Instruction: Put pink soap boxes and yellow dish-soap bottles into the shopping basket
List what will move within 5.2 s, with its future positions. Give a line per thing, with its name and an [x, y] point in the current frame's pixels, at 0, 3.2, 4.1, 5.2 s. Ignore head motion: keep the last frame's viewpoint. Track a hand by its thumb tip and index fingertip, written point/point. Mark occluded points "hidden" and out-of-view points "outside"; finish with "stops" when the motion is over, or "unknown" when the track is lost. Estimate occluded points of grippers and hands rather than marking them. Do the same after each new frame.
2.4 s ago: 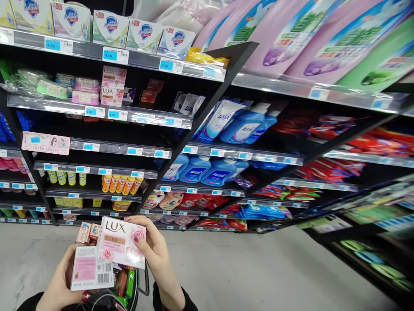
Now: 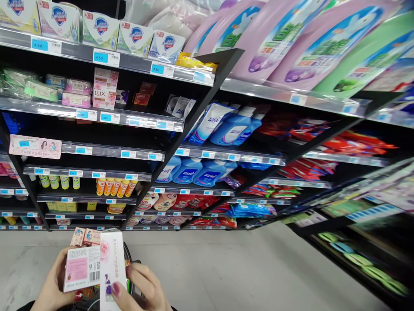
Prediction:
pink Lux soap box: [82, 268] [87, 294] [88, 295] [92, 294]
pink Lux soap box: [113, 270] [80, 271] [82, 272] [86, 271]
pink Lux soap box: [103, 95] [113, 241] [160, 235] [126, 231]
left hand: [81, 287]/[78, 250] [74, 296]/[75, 254] [75, 295]/[77, 254] [80, 296]/[79, 254]
right hand: [115, 305]/[107, 308] [120, 249]/[117, 226] [149, 242]/[145, 233] [130, 242]/[138, 224]

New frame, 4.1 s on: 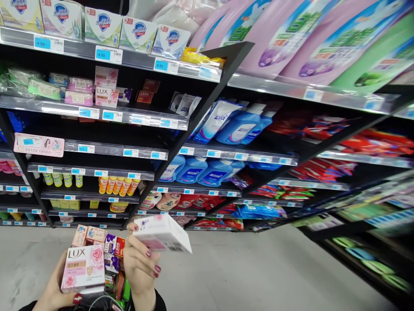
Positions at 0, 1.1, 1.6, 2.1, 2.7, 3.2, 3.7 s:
pink Lux soap box: [83, 268] [87, 267] [79, 266] [75, 264] [89, 286] [91, 288] [78, 265]
pink Lux soap box: [162, 234] [127, 229] [112, 264] [104, 258] [94, 261] [96, 263] [136, 249]
left hand: [77, 290]/[79, 250] [81, 290]/[81, 250] [82, 285]/[82, 250] [84, 287]/[83, 247] [81, 288]/[87, 246] [85, 293]/[87, 250] [68, 288]/[74, 246]
right hand: [150, 241]/[146, 232] [131, 240]/[139, 222] [116, 287]/[121, 299] [108, 286]/[113, 240] [96, 288]/[103, 242] [99, 288]/[104, 246] [146, 272]/[139, 233]

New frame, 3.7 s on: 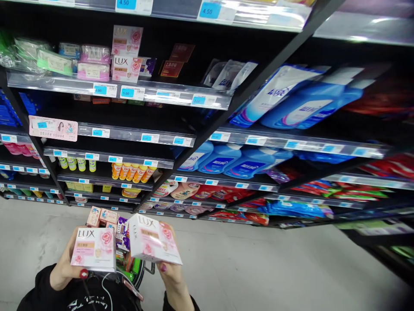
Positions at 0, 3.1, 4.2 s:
pink Lux soap box: [94, 248] hidden [176, 240]
pink Lux soap box: [154, 239] [123, 239] [123, 239]
right hand: [166, 266]/[157, 223] [125, 254]/[125, 242] [162, 234]/[146, 232]

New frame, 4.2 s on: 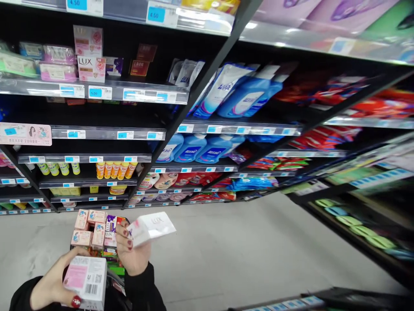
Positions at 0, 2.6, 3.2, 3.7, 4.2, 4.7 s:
pink Lux soap box: [85, 280] [73, 276] [97, 246] [92, 252] [97, 263] [93, 263]
pink Lux soap box: [151, 229] [113, 236] hidden hidden hidden hidden
left hand: [78, 301]/[91, 261] [67, 299]/[71, 265] [86, 226]/[97, 257] [81, 277]/[83, 234] [91, 277]/[92, 239] [85, 281]/[91, 244]
right hand: [139, 226]/[125, 227] [117, 234]/[117, 229] [107, 232]/[99, 239] [102, 276]/[102, 232] unknown

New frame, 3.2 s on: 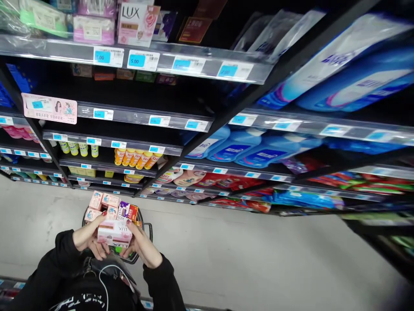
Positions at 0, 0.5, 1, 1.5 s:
pink Lux soap box: [115, 232] [112, 240] [118, 253] [113, 250]
left hand: [105, 211]/[113, 241] [100, 261]/[103, 219] [110, 263]/[115, 228] [104, 265]/[113, 233]
right hand: [126, 220]/[116, 225] [123, 267]/[124, 223] unknown

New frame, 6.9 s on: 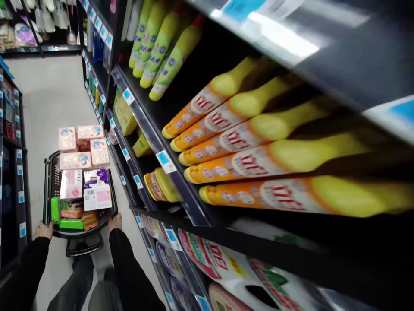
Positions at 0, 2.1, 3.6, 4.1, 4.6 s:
black shopping basket: [80, 194] [86, 175] [79, 222] stops
yellow dish-soap bottle: [291, 194] [274, 144] [102, 235] [103, 239] [106, 238]
left hand: [54, 222]/[48, 222] [60, 189]/[59, 188] unknown
right hand: [111, 215]/[114, 214] [191, 195]/[229, 196] [107, 276]/[86, 265] [98, 241]/[88, 258] [107, 252]/[90, 255]

